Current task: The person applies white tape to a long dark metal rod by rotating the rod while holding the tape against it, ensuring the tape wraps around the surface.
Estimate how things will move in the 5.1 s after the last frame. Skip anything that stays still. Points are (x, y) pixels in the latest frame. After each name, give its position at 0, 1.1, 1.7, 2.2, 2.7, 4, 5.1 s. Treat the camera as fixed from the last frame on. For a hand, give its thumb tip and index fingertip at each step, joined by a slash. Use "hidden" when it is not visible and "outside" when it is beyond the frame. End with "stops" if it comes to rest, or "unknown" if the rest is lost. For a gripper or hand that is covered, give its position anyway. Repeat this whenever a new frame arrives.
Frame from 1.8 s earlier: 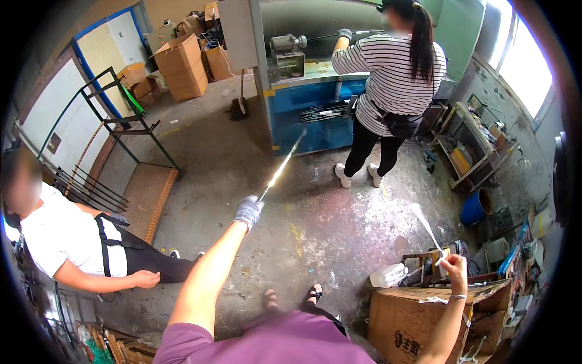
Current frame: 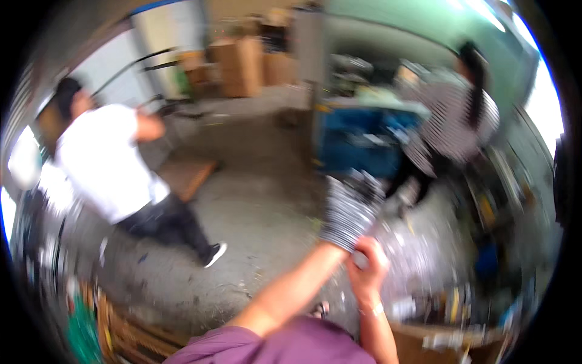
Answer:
left hand: (332, 177)/(354, 175) (281, 210)/(300, 212) (284, 250)/(300, 248) (285, 258)/(301, 262) (294, 262)/(304, 268) (296, 275)/(303, 279) (284, 271)/(293, 274)
right hand: (352, 253)/(357, 245) (335, 271)/(335, 266) (369, 301)/(371, 299) (364, 302)/(365, 301) (361, 300)/(361, 300) (355, 303)/(356, 303) (431, 144)/(424, 154)

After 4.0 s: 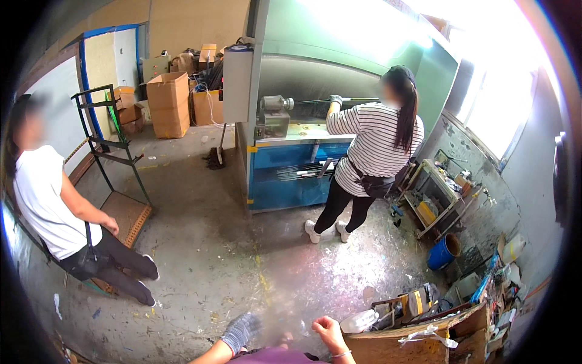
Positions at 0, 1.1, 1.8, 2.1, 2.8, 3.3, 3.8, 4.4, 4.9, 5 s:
long dark metal rod: (344, 100) (344, 100) (295, 175) (301, 188) (296, 220) (288, 224) (288, 226) (285, 232) (295, 236) (294, 236)
strip of white tape: hidden (336, 105) (292, 165) (298, 192) (295, 218) (286, 221) (284, 225) (279, 230) (286, 237) (286, 235)
left hand: (249, 314)/(256, 316) (236, 313)/(246, 315) (304, 209)/(321, 210) (311, 223)/(323, 224) (294, 248)/(295, 247) (292, 252)/(293, 251) (286, 253)/(290, 254) (283, 260)/(287, 256) (291, 266)/(291, 264) (289, 268)/(288, 266)
right hand: (314, 325)/(315, 325) (349, 169)/(344, 179) (314, 290)/(311, 299) (307, 306)/(300, 287) (301, 242)/(302, 241) (297, 249)/(297, 244) (294, 257)/(298, 258) (288, 258)/(289, 257) (297, 274)/(300, 262) (287, 269)/(295, 265)

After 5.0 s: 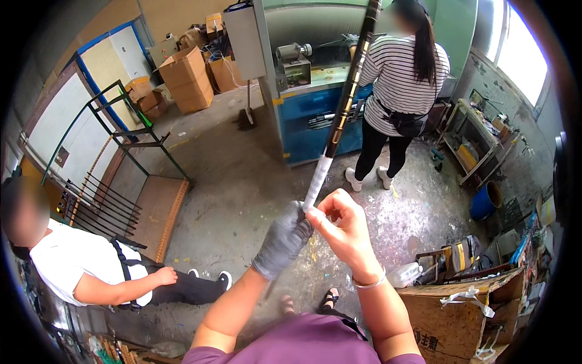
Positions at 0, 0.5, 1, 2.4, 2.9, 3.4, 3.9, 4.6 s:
long dark metal rod: (316, 182) (258, 174) (263, 168) (205, 209) (189, 192) (160, 178) (160, 178) hidden
strip of white tape: (316, 184) (357, 193) (368, 194) (429, 256) (479, 294) (478, 295) hidden hidden
left hand: (313, 220)/(313, 217) (261, 232)/(276, 223) (269, 200)/(284, 201) (229, 219)/(227, 219) (207, 213)/(204, 212) (236, 212)/(233, 208) (284, 281)/(281, 274) (318, 227)/(323, 216)
right hand: (310, 221)/(320, 216) (436, 210)/(440, 218) (444, 221)/(448, 227) (465, 278)/(469, 280) (490, 302)/(495, 301) (489, 302)/(499, 298) (476, 280)/(475, 290) (318, 253)/(309, 254)

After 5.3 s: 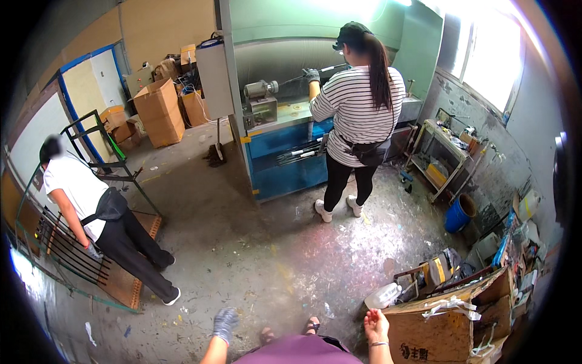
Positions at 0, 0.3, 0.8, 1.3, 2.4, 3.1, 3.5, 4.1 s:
long dark metal rod: (318, 72) (318, 72) (318, 72) (318, 72) (318, 72) (328, 118) (274, 169) (288, 205)
strip of white tape: hidden hidden hidden hidden hidden (326, 87) (264, 162) (291, 199)
left hand: (232, 309)/(233, 308) (263, 314)/(262, 309) (231, 354)/(230, 353) (252, 325)/(253, 326) (255, 330)/(255, 330) (256, 320)/(255, 322) (285, 195)/(302, 191) (284, 239)/(289, 238)
right hand: (379, 309)/(374, 310) (346, 304)/(344, 305) (359, 353)/(360, 354) (345, 326)/(345, 327) (355, 219)/(352, 221) (324, 156)/(322, 165) (314, 279)/(312, 288) (292, 234)/(292, 228)

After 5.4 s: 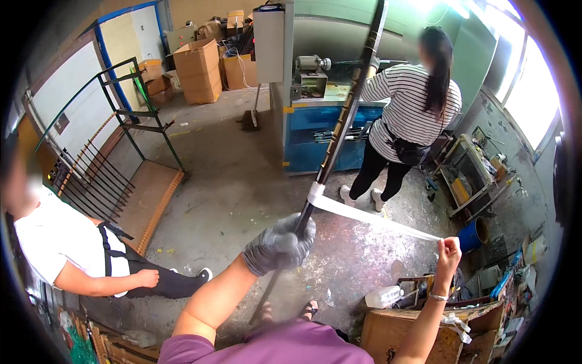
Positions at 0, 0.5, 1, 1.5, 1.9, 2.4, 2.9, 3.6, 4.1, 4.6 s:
long dark metal rod: (316, 193) (304, 188) (306, 186) (291, 180) (186, 206) (161, 210) (143, 157) hidden hidden hidden
strip of white tape: (373, 219) (379, 221) (387, 223) (426, 221) (425, 287) (448, 321) hidden hidden hidden hidden
left hand: (293, 234)/(316, 231) (302, 218)/(311, 218) (304, 209)/(311, 209) (298, 203)/(298, 202) (239, 209)/(237, 207) (193, 222)/(191, 221) (250, 172)/(285, 170) (304, 230)/(317, 211) (321, 242)/(333, 227) (307, 278)/(319, 263)
right hand: (442, 241)/(444, 247) (452, 249)/(453, 255) (463, 247)/(463, 254) (468, 253)/(468, 258) (444, 298)/(447, 299) (465, 321)/(468, 324) (464, 275)/(474, 264) (345, 193)/(346, 196) (334, 209)/(332, 211) (398, 225)/(390, 229)

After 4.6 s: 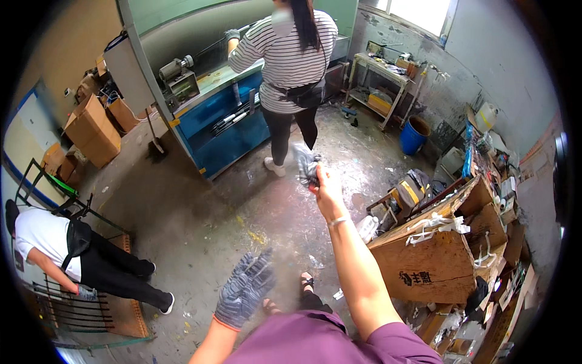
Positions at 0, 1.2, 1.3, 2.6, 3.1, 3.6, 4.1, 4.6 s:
long dark metal rod: (236, 33) (236, 33) (236, 33) (236, 33) (236, 33) (236, 33) (236, 33) (217, 64)
gray knit work glove: (306, 164) (349, 338) (343, 344) hidden hidden hidden hidden hidden
left hand: (248, 272)/(252, 252) (256, 251)/(257, 252) (262, 250)/(263, 250) (239, 285)/(229, 277) (247, 327)/(243, 331) (253, 292)/(251, 293) (246, 286)/(241, 287) (217, 227)/(220, 217)
right hand: (312, 171)/(306, 179) (351, 339)/(349, 338) (345, 344)/(343, 343) (322, 261)/(323, 257) (341, 262)/(342, 264) (346, 255)/(348, 258) (253, 88)/(259, 95) (261, 151)/(263, 161)

